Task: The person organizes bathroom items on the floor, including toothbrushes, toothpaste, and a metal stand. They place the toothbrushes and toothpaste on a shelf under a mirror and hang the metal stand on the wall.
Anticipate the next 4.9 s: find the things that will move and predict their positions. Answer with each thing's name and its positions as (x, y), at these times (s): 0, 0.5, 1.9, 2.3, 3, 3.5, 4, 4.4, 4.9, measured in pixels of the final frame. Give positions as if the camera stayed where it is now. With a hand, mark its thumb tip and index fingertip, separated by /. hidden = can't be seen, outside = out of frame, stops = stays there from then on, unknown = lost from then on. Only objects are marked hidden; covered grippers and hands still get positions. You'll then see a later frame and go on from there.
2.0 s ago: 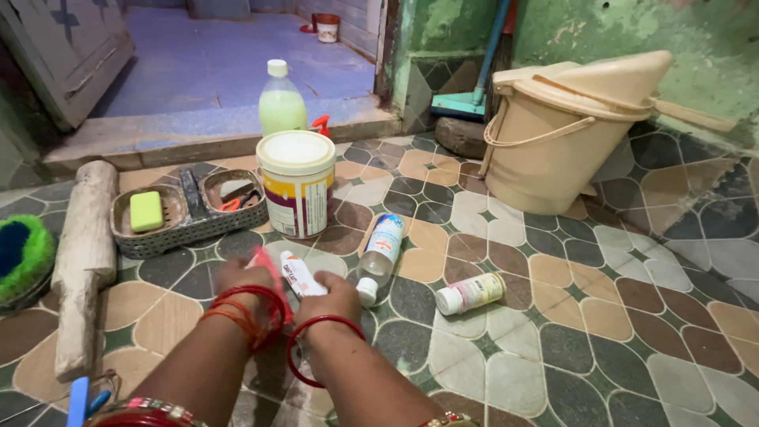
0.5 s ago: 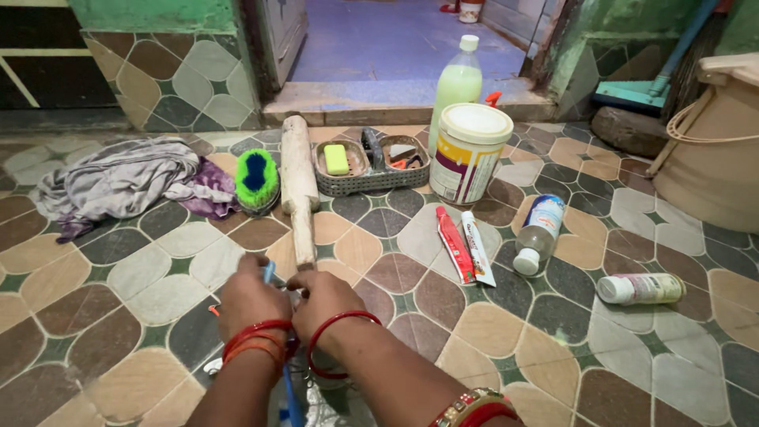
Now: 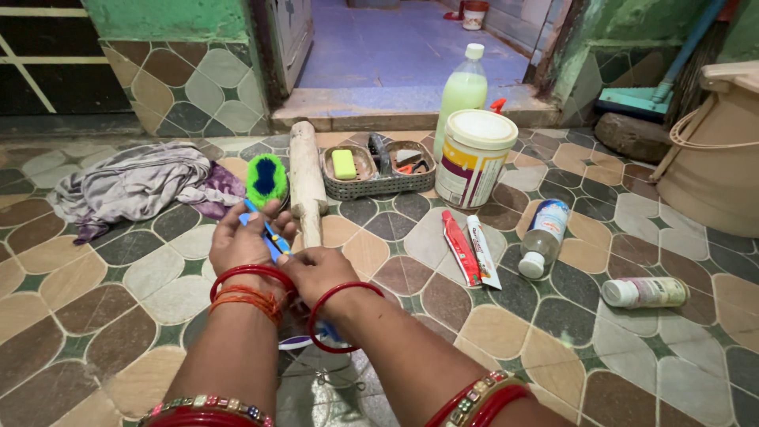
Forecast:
white and purple toothbrush: (294, 342) (294, 342) (305, 168) (321, 139) (318, 183) (320, 167) (363, 186) (376, 176) (372, 173)
long blue toothbrush: (273, 247) (325, 256) (330, 212) (338, 232) (341, 244) (371, 238) (377, 214) (365, 208) (366, 203)
small blue and yellow toothbrush: (270, 234) (331, 248) (340, 189) (347, 183) (350, 187) (416, 197) (408, 171) (408, 160) (402, 154)
left hand: (254, 213)/(244, 205) (319, 309)/(315, 281) (310, 182)/(297, 179) (328, 150)/(320, 152) (312, 150)/(307, 151) (290, 150)/(284, 155) (327, 208)/(319, 211) (342, 207)/(340, 205) (352, 207)/(351, 194)
right hand: (278, 258)/(281, 274) (325, 282)/(335, 273) (327, 219)/(325, 216) (336, 212)/(332, 211) (335, 194)/(331, 217) (387, 213)/(376, 218) (380, 193)/(376, 189) (375, 191)/(372, 182) (377, 185)/(377, 168)

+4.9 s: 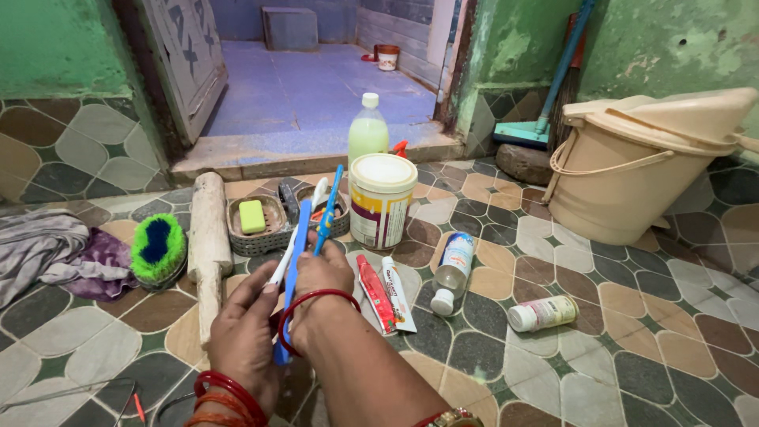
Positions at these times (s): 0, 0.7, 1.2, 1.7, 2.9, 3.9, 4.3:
white and purple toothbrush: (293, 243) (288, 257) (248, 240) (178, 220) (273, 258) (301, 240) (318, 267)
long blue toothbrush: (293, 275) (279, 259) (258, 264) (257, 271) (281, 258) (306, 233) (326, 248)
small blue and yellow toothbrush: (328, 213) (277, 221) (268, 232) (285, 247) (300, 252) (326, 260) (330, 284)
left hand: (275, 285)/(275, 267) (283, 269)/(276, 257) (259, 256)/(262, 255) (193, 250)/(186, 245) (273, 285)/(282, 289) (291, 273)/(294, 276) (312, 287)/(317, 281)
right hand: (303, 253)/(302, 233) (292, 258)/(284, 245) (294, 271)/(297, 237) (296, 279)/(309, 267) (299, 270)/(285, 276) (296, 257)/(313, 269) (308, 246)/(313, 263)

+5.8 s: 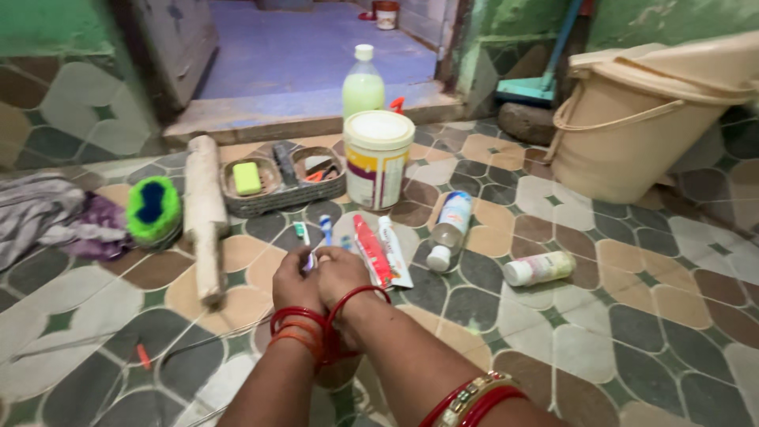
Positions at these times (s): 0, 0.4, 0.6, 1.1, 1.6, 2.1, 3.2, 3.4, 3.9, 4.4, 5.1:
white and purple toothbrush: (308, 255) (295, 281) stops
long blue toothbrush: (328, 240) (303, 283) stops
small blue and yellow toothbrush: (347, 246) (328, 296) stops
metal tongue cleaners with orange tips: (142, 368) (142, 368) (142, 368) outside (144, 288) (173, 272) (198, 266) (192, 278) (178, 301) (194, 274) (223, 273)
left hand: (316, 263)/(305, 248) (254, 298)/(249, 277) (211, 338)/(202, 327) (157, 361)/(156, 344) (164, 260)/(139, 257) (162, 274)/(148, 267) (212, 289)/(220, 299) (209, 289)/(212, 297) (255, 337)/(242, 315) (206, 284)/(200, 282) (240, 227)/(237, 222)
right hand: (323, 259)/(313, 251) (271, 299)/(262, 280) (245, 334)/(228, 321) (224, 360)/(202, 336) (182, 310)/(178, 305) (198, 266)/(201, 275) (218, 253)/(214, 259) (220, 252)/(210, 262) (239, 252)/(242, 266) (239, 252)/(240, 261) (231, 282)/(236, 261)

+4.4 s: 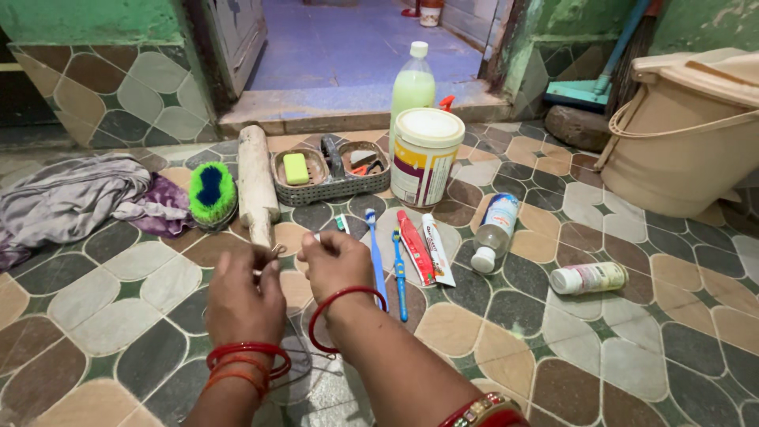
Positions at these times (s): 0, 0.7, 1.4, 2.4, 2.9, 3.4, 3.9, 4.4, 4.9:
metal tongue cleaners with orange tips: (282, 253) (303, 255) (313, 290) (360, 263) (335, 257) (323, 258) (316, 244) (313, 236) (313, 237)
left hand: (276, 264)/(270, 262) (311, 214)/(307, 208) (273, 266)/(270, 259) (348, 336)/(343, 305) (252, 282)/(251, 269) (299, 246)/(311, 236) (284, 231)/(300, 234) (280, 235)/(294, 242) (272, 218)/(287, 221)
right hand: (305, 236)/(303, 245) (293, 265)/(297, 245) (299, 253)/(300, 258) (312, 266)/(319, 262) (301, 233)/(311, 222) (319, 219)/(323, 210) (301, 230)/(312, 219) (308, 236)/(321, 230) (328, 219)/(326, 221)

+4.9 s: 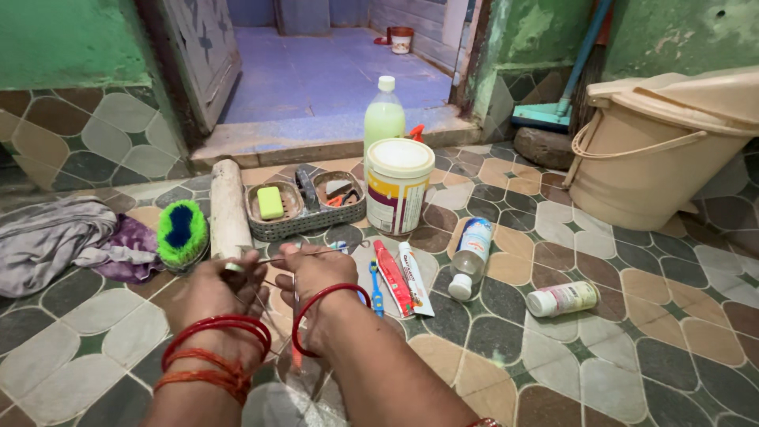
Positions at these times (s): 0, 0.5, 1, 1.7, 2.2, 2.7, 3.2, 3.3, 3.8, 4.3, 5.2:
metal tongue cleaners with orange tips: (270, 270) (267, 271) (282, 255) (259, 269) (271, 270) (260, 254) (263, 239) (265, 239) (264, 291) (277, 274) (289, 312)
left hand: (225, 256)/(242, 257) (178, 227)/(206, 230) (283, 235)/(277, 241) (283, 216)/(279, 221) (247, 218)/(251, 222) (234, 206)/(252, 205) (274, 211)/(282, 225) (276, 221)/(274, 225) (300, 243)/(308, 255) (306, 272)/(288, 269) (277, 310)/(270, 293)
right hand: (287, 250)/(285, 252) (325, 222)/(315, 242) (289, 229)/(293, 250) (378, 152)/(356, 155) (276, 271)/(284, 275) (280, 250)/(281, 260) (280, 250)/(275, 241) (280, 250)/(276, 246) (309, 268)/(327, 223) (312, 274)/(323, 283) (313, 352)/(326, 319)

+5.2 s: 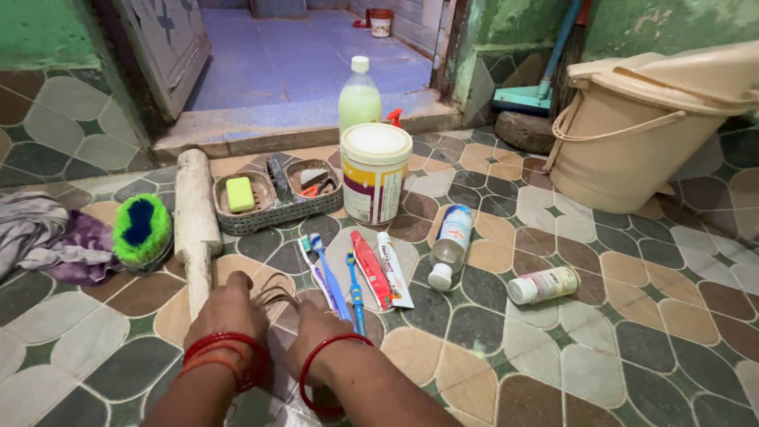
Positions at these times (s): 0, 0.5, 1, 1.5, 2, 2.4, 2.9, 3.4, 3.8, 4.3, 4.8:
metal tongue cleaners with orange tips: (267, 306) (231, 297) (231, 297) (231, 297) hidden hidden hidden hidden hidden hidden hidden
clear bottle with blue label: (451, 246) (451, 246) (451, 246) (451, 246) (451, 246) (451, 246) (451, 246) (491, 223) (523, 231) (653, 266) outside
small white bottle with pale label: (543, 285) (543, 285) (543, 285) (543, 285) (540, 269) (537, 259) (541, 247) (518, 240) (541, 241) (649, 319) outside
left hand: (254, 304)/(247, 286) (288, 264)/(290, 239) (343, 226)/(344, 202) (421, 221)/(427, 200) (451, 270)/(472, 229) (455, 279)/(469, 244) (483, 251)/(489, 232) (437, 247)/(419, 214) (462, 253)/(442, 229) (534, 294)/(550, 270) (512, 250)/(507, 232)
right hand: (291, 350)/(307, 315) (288, 272)/(290, 256) (352, 231)/(348, 214) (439, 223)/(433, 208) (485, 266)/(495, 242) (481, 283)/(491, 255) (489, 247)/(518, 255) (498, 247)/(486, 247) (508, 250)/(501, 242) (592, 286)/(607, 266) (522, 236)/(512, 221)

